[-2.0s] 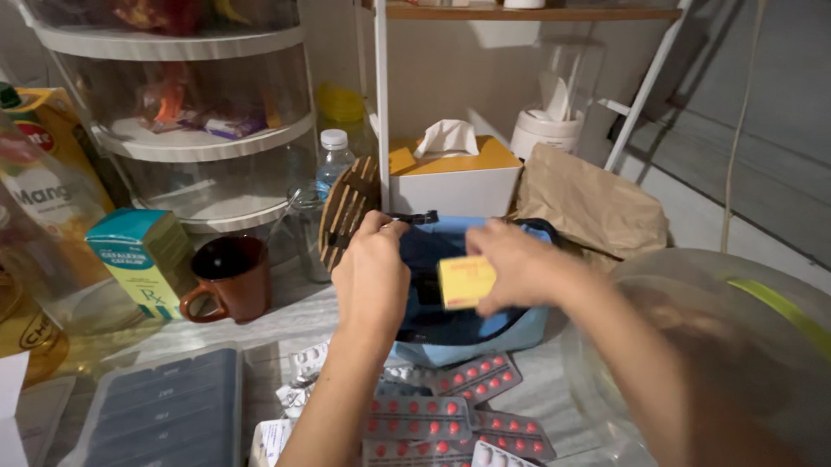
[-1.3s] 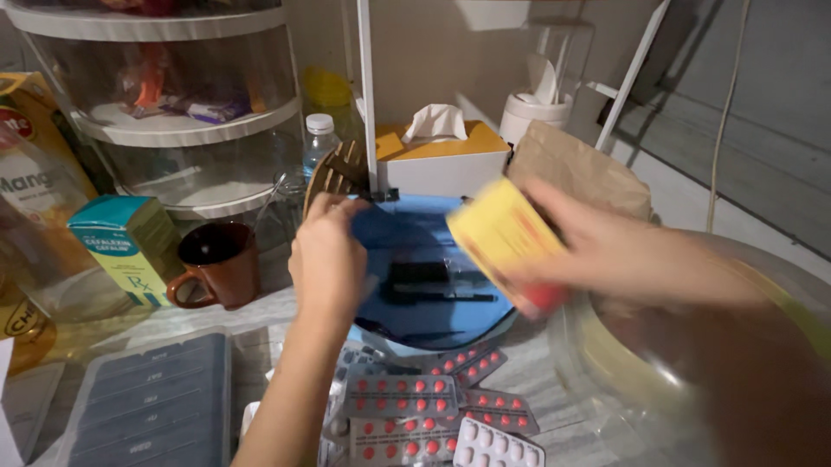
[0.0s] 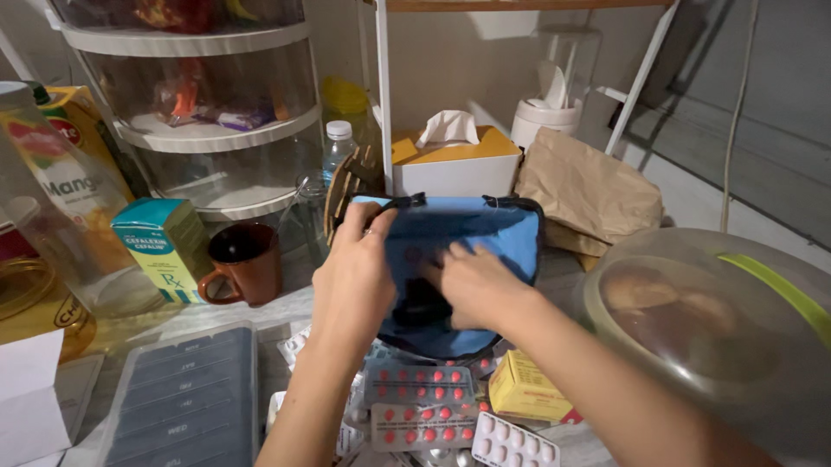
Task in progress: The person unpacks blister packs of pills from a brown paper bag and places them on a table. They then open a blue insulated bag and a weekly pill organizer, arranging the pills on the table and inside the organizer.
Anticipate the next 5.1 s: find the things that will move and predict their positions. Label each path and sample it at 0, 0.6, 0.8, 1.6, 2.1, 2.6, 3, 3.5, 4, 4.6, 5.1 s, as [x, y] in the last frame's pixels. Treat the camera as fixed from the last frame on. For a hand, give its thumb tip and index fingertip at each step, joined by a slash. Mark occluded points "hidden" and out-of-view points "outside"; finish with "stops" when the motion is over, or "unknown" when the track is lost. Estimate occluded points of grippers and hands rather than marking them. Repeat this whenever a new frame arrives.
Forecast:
blue insulated bag: [448, 275] [449, 277] [450, 276] [466, 296] [466, 296] [466, 296] [465, 291] [482, 277] [476, 246] [467, 256] [469, 259]
bunch of black pens: hidden hidden hidden [461, 213] [306, 275] [160, 333] [145, 366] stops
left hand: [370, 258]/[392, 211] [369, 252]/[394, 223] [371, 249]/[393, 218] [469, 256]/[434, 230] [328, 241]/[324, 233] [145, 322]/[141, 321] [431, 256]/[431, 241] [415, 266]/[414, 257] [422, 330]/[420, 240] [419, 333]/[417, 237] [420, 337]/[414, 238]
right hand: [458, 322]/[416, 253] [456, 322]/[434, 292] [453, 329]/[436, 311] [456, 186]/[443, 200] [438, 174]/[412, 197] [418, 299]/[411, 290] [471, 289]/[463, 281] [490, 308]/[474, 253] [480, 276]/[493, 251] [486, 290]/[464, 264] [484, 278]/[466, 252]

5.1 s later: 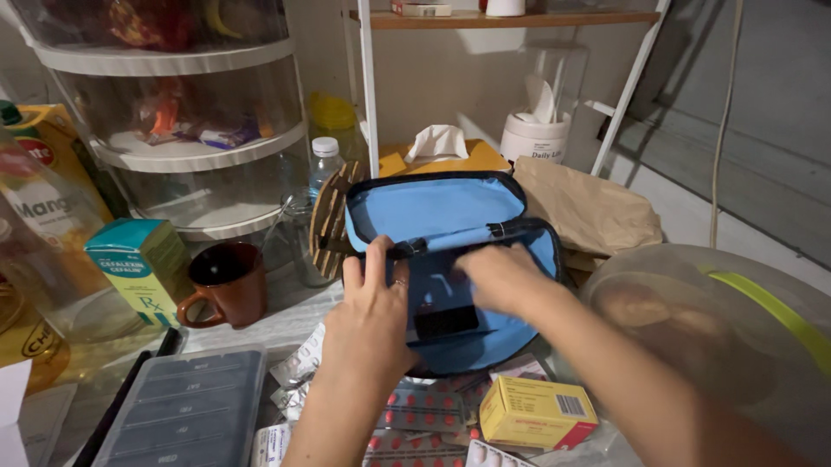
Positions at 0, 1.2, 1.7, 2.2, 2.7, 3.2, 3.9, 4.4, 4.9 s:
blue insulated bag: [457, 283] [458, 281] [454, 286] [463, 316] [463, 316] [463, 316] [463, 316] [463, 316] [449, 292]
dark blister strip with silver back: [445, 322] [416, 330] [434, 278] [419, 286] [405, 274] [410, 274] [404, 281] [372, 264] [428, 297]
left hand: [408, 364]/[401, 261] [401, 363]/[396, 265] [410, 358]/[403, 257] [430, 322]/[404, 272] [412, 288]/[400, 268] [415, 287]/[394, 260] [431, 287]/[405, 283] [386, 278]/[347, 257] [433, 355]/[391, 286]
right hand: [476, 297]/[457, 270] [425, 347]/[415, 328] [432, 299]/[422, 287] [425, 308]/[435, 310] [457, 333]/[443, 328] [436, 326]/[432, 322] [438, 275]/[427, 263] [472, 332]/[471, 328] [490, 338]/[468, 282]

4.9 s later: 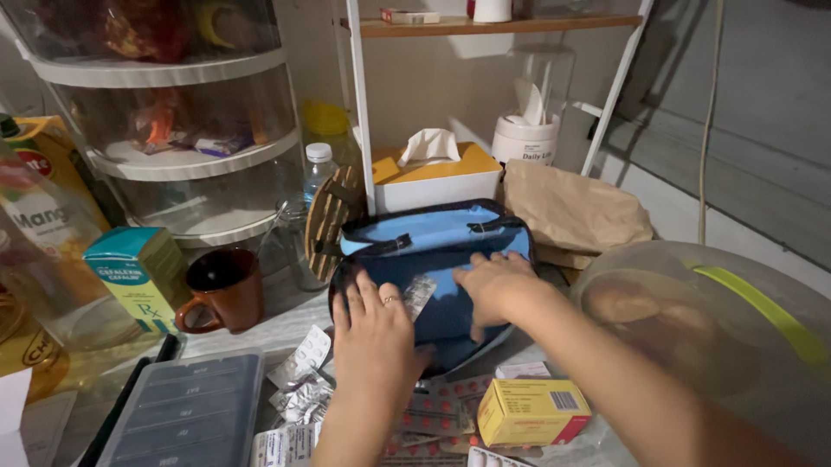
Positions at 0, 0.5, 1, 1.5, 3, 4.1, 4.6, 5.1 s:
dark blister strip with silver back: [417, 296] [401, 259] [324, 243] [418, 346] outside [361, 372] [361, 377] [379, 389]
left hand: [427, 354]/[385, 287] [421, 299]/[391, 280] [333, 265]/[311, 259] [401, 347]/[385, 333] outside [303, 404]/[302, 348] [296, 396]/[300, 342] [309, 362]/[316, 333]
right hand: [484, 336]/[461, 282] [454, 275]/[450, 275] [433, 265]/[425, 256] [406, 315]/[390, 318] [484, 458]/[445, 428] [425, 353]/[399, 338] [428, 371]/[404, 359] [427, 396]/[421, 361]

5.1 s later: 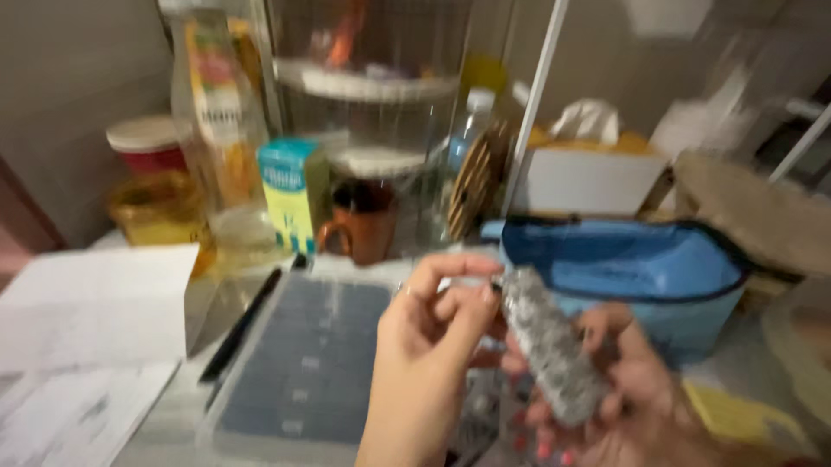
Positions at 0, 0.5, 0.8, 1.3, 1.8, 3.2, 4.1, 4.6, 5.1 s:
dark blister strip with silver back: [551, 345] [582, 431] [571, 456] outside [544, 463] [194, 298] [232, 308] stops
weekly pill organizer: [305, 370] [305, 370] [305, 370] [305, 370] [305, 370] [305, 370] [305, 370] [311, 377] [314, 400]
pile of pill blister packs: [500, 415] [500, 415] [500, 415] [500, 415] [500, 415] [500, 415] [486, 387] [512, 420] [510, 413]
left hand: [490, 292]/[493, 265] [523, 375]/[537, 342] [528, 429]/[534, 387] [504, 432]/[505, 421] [504, 420]/[506, 404] [144, 322]/[131, 330] [441, 442]/[410, 358] [397, 419]/[362, 337] [497, 464]/[476, 430]
right hand: [610, 368]/[584, 332] [610, 446]/[613, 417] outside/[588, 407] outside/[553, 421] outside/[538, 394] [330, 327]/[314, 325] [551, 444]/[538, 390] outside/[449, 402] [495, 433]/[476, 386]

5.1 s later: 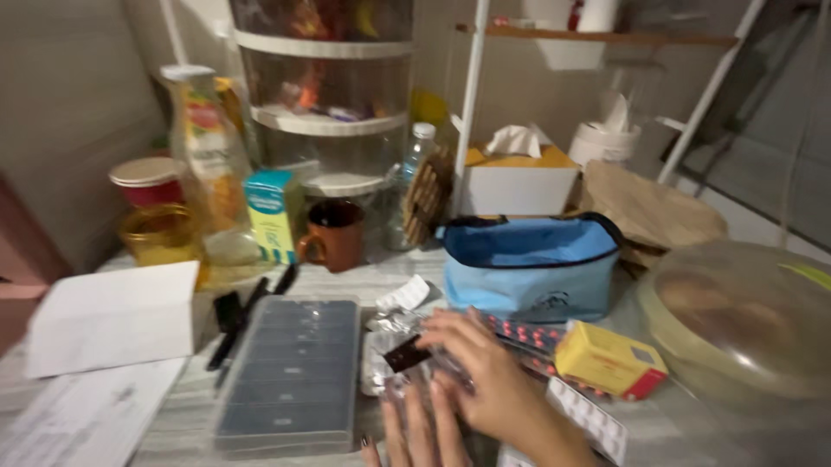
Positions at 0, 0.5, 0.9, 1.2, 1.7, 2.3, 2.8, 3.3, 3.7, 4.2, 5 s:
blue insulated bag: [530, 269] [524, 272] [521, 272] [521, 249] [617, 208] [629, 228] [637, 227] stops
yellow medicine box: [610, 361] [610, 361] [610, 361] [610, 361] [610, 361] [610, 361] [590, 358] [492, 260] [484, 274] [495, 264] [495, 264]
pile of pill blister packs: [454, 370] [474, 364] [502, 336] [519, 316] [519, 316] [519, 316] [484, 343] [500, 340] [485, 352] [531, 350] [531, 358]
left hand: [447, 408]/[428, 382] [506, 428]/[428, 338] [541, 362]/[453, 264] [580, 363]/[587, 317] [625, 358]/[584, 275] [602, 283]/[577, 246] [482, 394]/[434, 311] [489, 350]/[425, 283] [478, 337]/[434, 292] [516, 320]/[487, 286] [311, 335]/[264, 308]
right hand: [442, 382]/[425, 348] [577, 301]/[568, 256] [584, 297]/[582, 257] [582, 246]/[594, 220] [724, 174]/[745, 158] [662, 233]/[677, 152] [587, 372]/[558, 307] [493, 255]/[502, 228] [478, 290]/[486, 256] [551, 331]/[561, 297] [409, 369]/[418, 336]

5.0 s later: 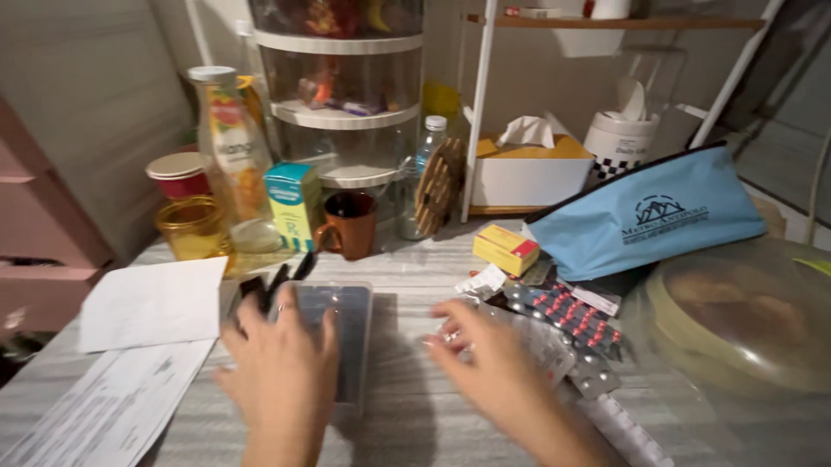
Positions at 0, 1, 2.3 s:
weekly pill organizer: [318, 344] [382, 352] [402, 376]
left hand: [330, 312]/[287, 287] [376, 420]/[351, 306] [394, 368]/[353, 311]
right hand: [422, 346]/[431, 316] [402, 414]/[399, 357] [415, 325]/[418, 293]

